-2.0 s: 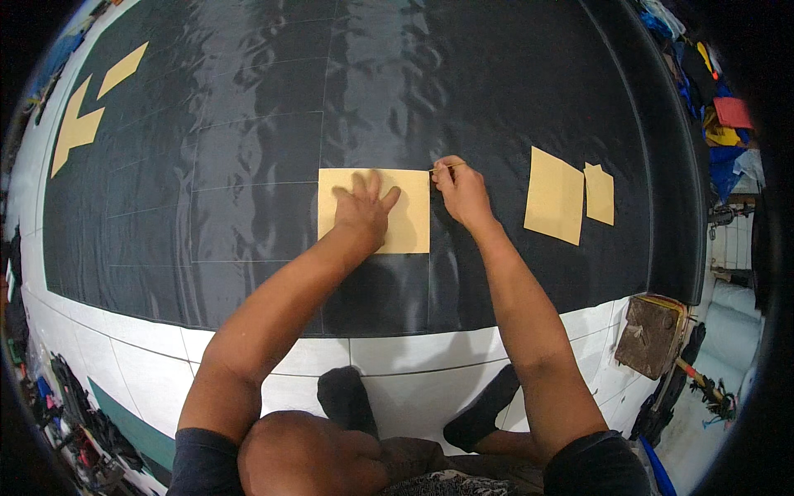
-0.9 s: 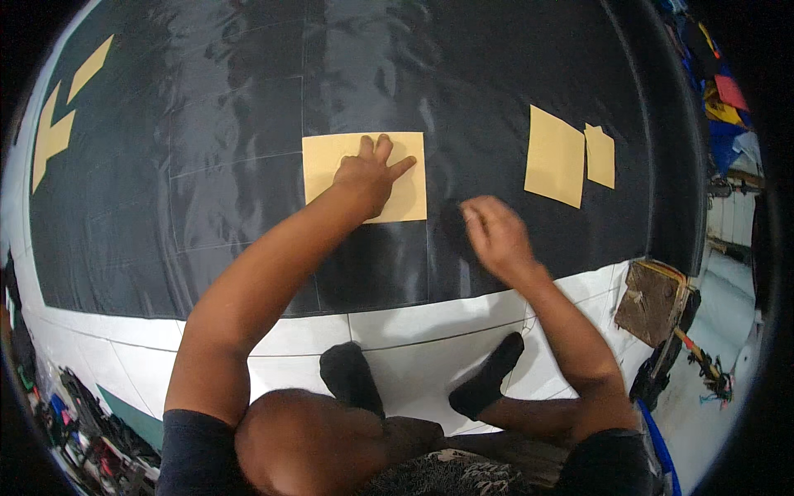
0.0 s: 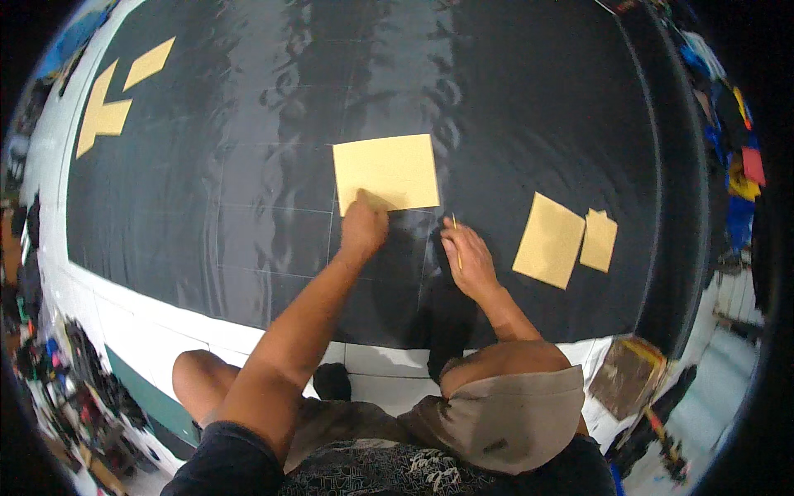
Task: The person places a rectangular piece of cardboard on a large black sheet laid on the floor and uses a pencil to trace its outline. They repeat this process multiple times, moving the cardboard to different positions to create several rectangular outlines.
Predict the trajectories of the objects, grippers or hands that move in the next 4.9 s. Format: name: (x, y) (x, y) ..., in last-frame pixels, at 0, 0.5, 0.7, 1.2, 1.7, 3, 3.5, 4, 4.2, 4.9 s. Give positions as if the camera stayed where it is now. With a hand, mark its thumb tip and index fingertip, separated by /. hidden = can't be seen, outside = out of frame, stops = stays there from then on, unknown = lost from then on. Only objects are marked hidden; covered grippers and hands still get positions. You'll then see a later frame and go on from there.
thin yellow pencil: (457, 242) (449, 198) (447, 200) (449, 198) (454, 197) (445, 199) (392, 121) (364, 126) (363, 127) (459, 141)
left hand: (382, 205)/(365, 200) (384, 199)/(366, 182) (382, 198)/(371, 179) (398, 207)/(379, 186) (402, 207)/(381, 188) (393, 207)/(375, 177) (398, 210)/(381, 162) (400, 208)/(378, 151) (399, 206)/(380, 150) (395, 201)/(412, 150)
right hand: (445, 243)/(444, 230) (435, 205)/(432, 190) (434, 206)/(431, 192) (435, 205)/(432, 192) (440, 206)/(436, 191) (433, 207)/(430, 192) (388, 125)/(384, 121) (355, 129)/(353, 127) (354, 130)/(351, 128) (449, 141)/(447, 139)

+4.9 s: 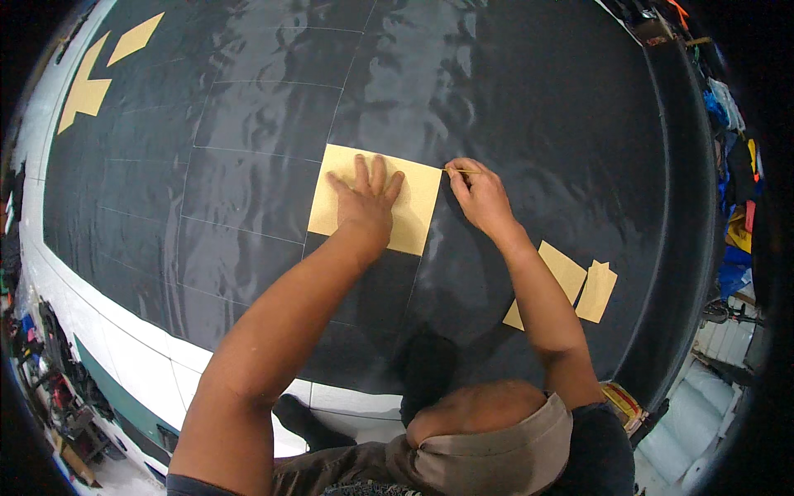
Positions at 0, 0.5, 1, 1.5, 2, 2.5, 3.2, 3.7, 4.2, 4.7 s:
rectangular yellow cardboard template: (375, 200) (373, 198) (374, 200) (392, 124) stops
thin yellow pencil: (464, 171) (443, 181) (473, 234) (424, 193) (459, 159) (462, 164) (467, 166) (469, 168) (489, 125) (379, 66)
left hand: (380, 230)/(407, 174) (377, 223)/(424, 179) (375, 232)/(407, 175) (388, 142)/(364, 151) (382, 151)/(373, 127) (390, 155)/(381, 132) (397, 156)/(384, 134) (401, 158)/(385, 134) (400, 157)/(386, 116) (401, 163)/(385, 105)
right hand: (453, 170)/(450, 166) (442, 193)/(441, 181) (467, 233)/(462, 225) (418, 194)/(417, 176) (444, 161)/(445, 147) (443, 169)/(445, 156) (449, 171)/(450, 158) (449, 173)/(451, 159) (478, 120)/(472, 111) (369, 65)/(367, 67)

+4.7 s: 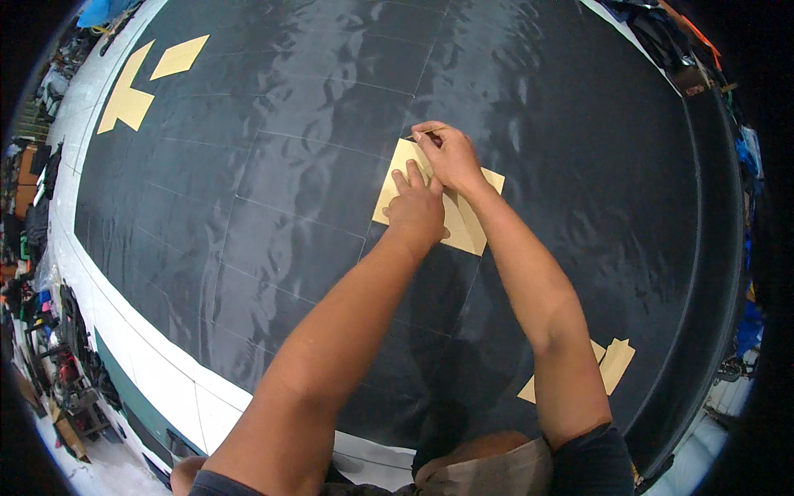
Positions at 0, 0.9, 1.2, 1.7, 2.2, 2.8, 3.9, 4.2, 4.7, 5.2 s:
rectangular yellow cardboard template: (439, 196) (438, 196) (436, 197) (435, 196) (436, 197) (396, 176) (460, 145) stops
thin yellow pencil: (428, 134) (520, 175) (519, 179) (507, 179) (490, 262) (540, 196) (548, 220) (552, 202) (530, 186) (533, 185)
left hand: (442, 238)/(431, 174) (436, 234)/(454, 173) (435, 228)/(475, 180) (435, 234)/(484, 190) (431, 231)/(484, 189) (407, 180)/(394, 143) (459, 184)/(467, 157) (461, 181)/(467, 154) (466, 179)/(473, 152) (469, 176)/(475, 149)
right hand: (418, 133)/(416, 133) (509, 173)/(507, 172) (512, 176)/(510, 174) (506, 183)/(507, 180) (492, 259)/(492, 253) (535, 195)/(536, 186) (532, 219)/(541, 210) (526, 199)/(541, 192) (503, 191)/(524, 175) (504, 191)/(525, 174)

